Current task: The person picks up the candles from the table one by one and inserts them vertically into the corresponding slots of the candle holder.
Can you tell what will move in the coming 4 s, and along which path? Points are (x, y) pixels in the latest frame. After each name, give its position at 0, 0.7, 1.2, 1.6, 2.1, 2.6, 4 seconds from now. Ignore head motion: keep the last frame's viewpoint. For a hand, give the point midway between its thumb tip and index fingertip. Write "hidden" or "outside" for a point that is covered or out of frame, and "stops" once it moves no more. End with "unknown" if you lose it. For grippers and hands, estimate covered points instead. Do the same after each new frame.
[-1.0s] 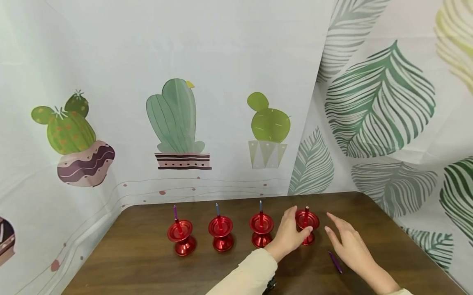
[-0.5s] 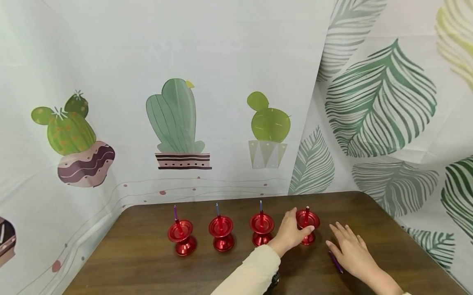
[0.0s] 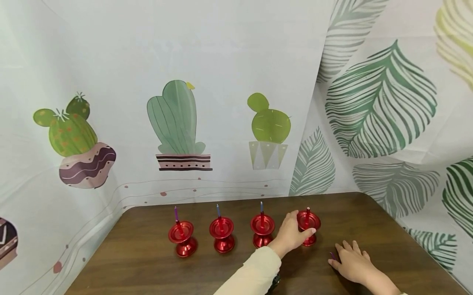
purple candle: (336, 260) (334, 256) (328, 260) (328, 257) (331, 232) (322, 208) (310, 203)
right hand: (332, 255) (333, 264) (330, 263) (333, 260) (333, 236) (323, 206) (313, 200)

